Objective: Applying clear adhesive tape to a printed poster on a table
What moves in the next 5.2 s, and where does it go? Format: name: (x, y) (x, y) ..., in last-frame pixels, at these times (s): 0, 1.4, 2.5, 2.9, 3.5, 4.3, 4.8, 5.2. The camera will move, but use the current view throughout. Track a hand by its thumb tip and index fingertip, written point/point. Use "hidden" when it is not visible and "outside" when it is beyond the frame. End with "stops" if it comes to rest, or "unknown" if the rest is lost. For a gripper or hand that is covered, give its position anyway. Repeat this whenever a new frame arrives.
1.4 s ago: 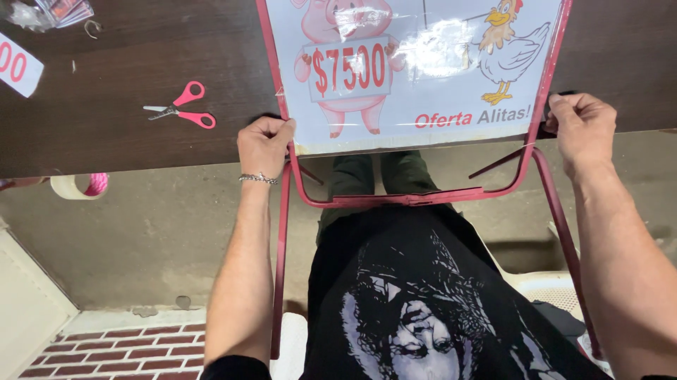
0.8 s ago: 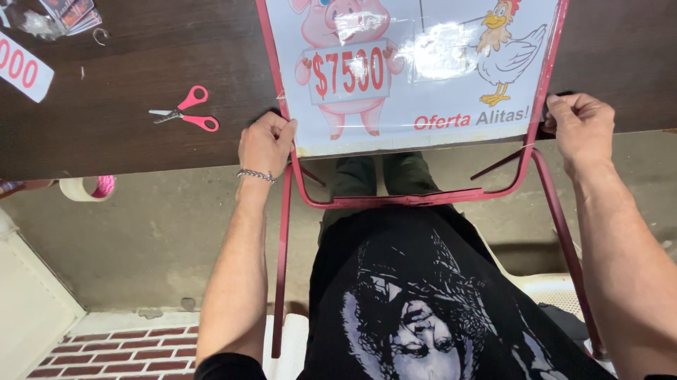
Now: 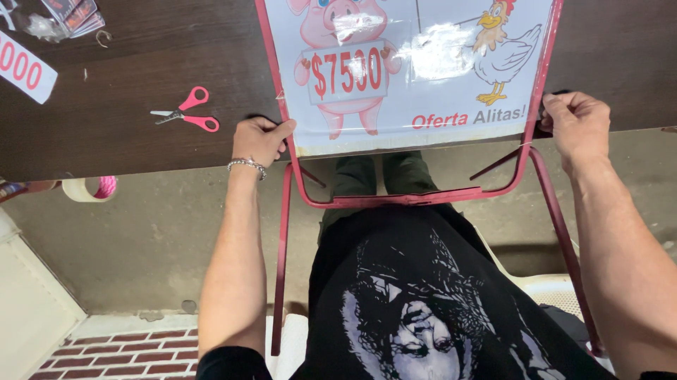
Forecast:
left hand: (293, 123)/(282, 144) (324, 108)/(295, 80) (431, 184)/(407, 129) (430, 175)/(401, 125) (407, 185)/(370, 139) (383, 171)/(328, 139) (375, 162)/(324, 126) (349, 156)/(299, 134)

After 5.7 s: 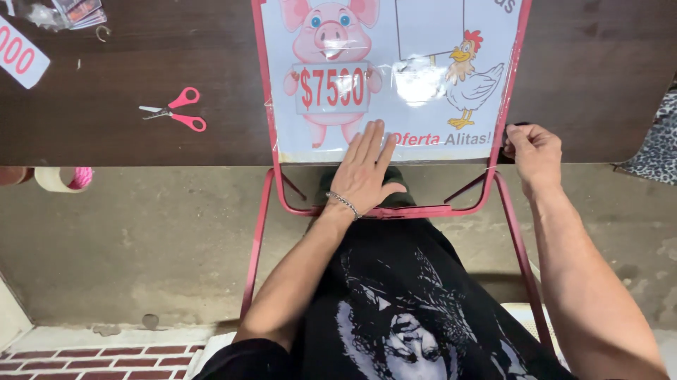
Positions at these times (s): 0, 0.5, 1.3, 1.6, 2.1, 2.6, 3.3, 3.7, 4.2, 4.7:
left hand: (406, 190)/(393, 134) (441, 204)/(442, 142) (455, 206)/(465, 146) (466, 207)/(480, 147) (468, 203)/(488, 143) (473, 200)/(487, 140) (462, 203)/(456, 147) (478, 191)/(470, 137) (484, 196)/(475, 141) (493, 191)/(480, 138)

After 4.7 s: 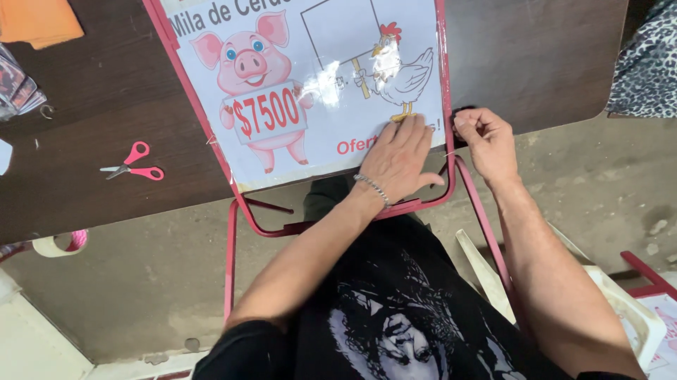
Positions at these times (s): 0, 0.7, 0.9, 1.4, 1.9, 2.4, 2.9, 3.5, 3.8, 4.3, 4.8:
left hand: (450, 183)/(429, 129) (435, 178)/(436, 127) (430, 181)/(438, 128) (436, 170)/(437, 117) (437, 169)/(442, 121) (437, 170)/(446, 118) (450, 158)/(442, 114) (447, 151)/(440, 115) (444, 158)/(441, 116) (437, 173)/(445, 135) (437, 177)/(443, 134)
right hand: (459, 121)/(457, 116) (458, 122)/(457, 116) (459, 121)/(457, 117) (458, 123)/(456, 117) (452, 138)/(453, 118) (458, 152)/(467, 147) (454, 162)/(461, 157) stops

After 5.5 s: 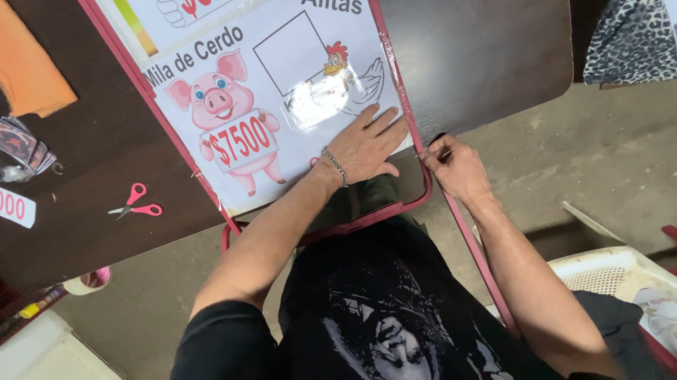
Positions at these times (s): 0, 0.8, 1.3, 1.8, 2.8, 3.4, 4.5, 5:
left hand: (399, 175)/(408, 126) (411, 165)/(412, 124) (412, 150)/(413, 105) (416, 155)/(413, 102) (438, 194)/(423, 143) (424, 143)/(409, 120) (400, 142)/(406, 131) (403, 156)/(408, 139)
right hand: (424, 161)/(430, 154) (423, 160)/(430, 152) (421, 155)/(430, 157) (423, 166)/(424, 180) (430, 178)/(425, 189) (427, 177)/(426, 189) (427, 171)/(423, 180) (427, 166)/(424, 183)

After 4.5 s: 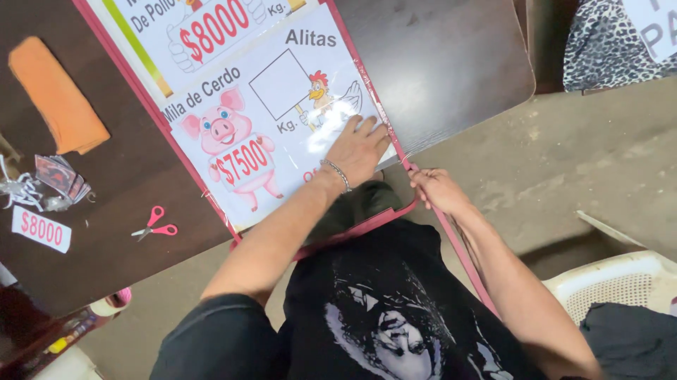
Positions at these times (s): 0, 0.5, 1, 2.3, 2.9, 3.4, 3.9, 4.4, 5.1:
left hand: (382, 151)/(386, 141) (385, 164)/(389, 148) (389, 178)/(375, 145) (410, 202)/(381, 159) (394, 174)/(374, 156) (381, 186)/(360, 172) (388, 190)/(367, 168) (395, 194)/(381, 167) (388, 183)/(362, 152)
right hand: (412, 177)/(410, 186) (410, 172)/(410, 189) (381, 146)/(375, 128) (384, 135)/(397, 104) stops

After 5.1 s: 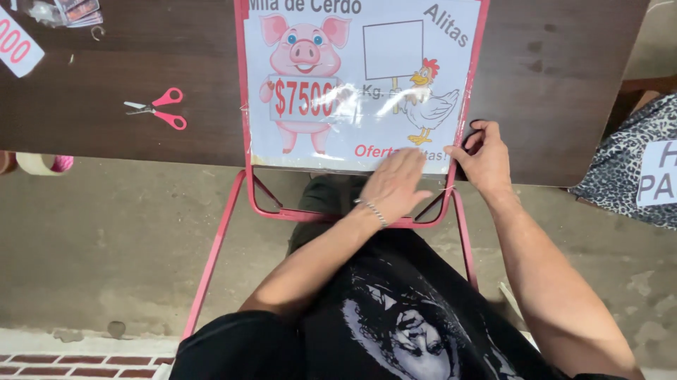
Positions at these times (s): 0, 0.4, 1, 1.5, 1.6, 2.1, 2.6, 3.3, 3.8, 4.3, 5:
left hand: (430, 196)/(424, 156) (383, 174)/(358, 137) (380, 179)/(358, 142) (398, 193)/(373, 153) (399, 191)/(379, 157) (375, 185)/(338, 144) (335, 171)/(298, 141) (332, 173)/(291, 142) (244, 146)/(242, 150) (200, 101)/(186, 112) (253, 145)/(250, 148)
right hand: (448, 152)/(474, 130) (450, 153)/(476, 131) (451, 153)/(476, 131) (451, 152)/(476, 129) (451, 151)/(476, 129) (449, 150)/(474, 131) (452, 150)/(478, 132) (447, 150)/(474, 132) (446, 150)/(475, 131) (517, 144)/(516, 150) (288, 172)/(273, 147)

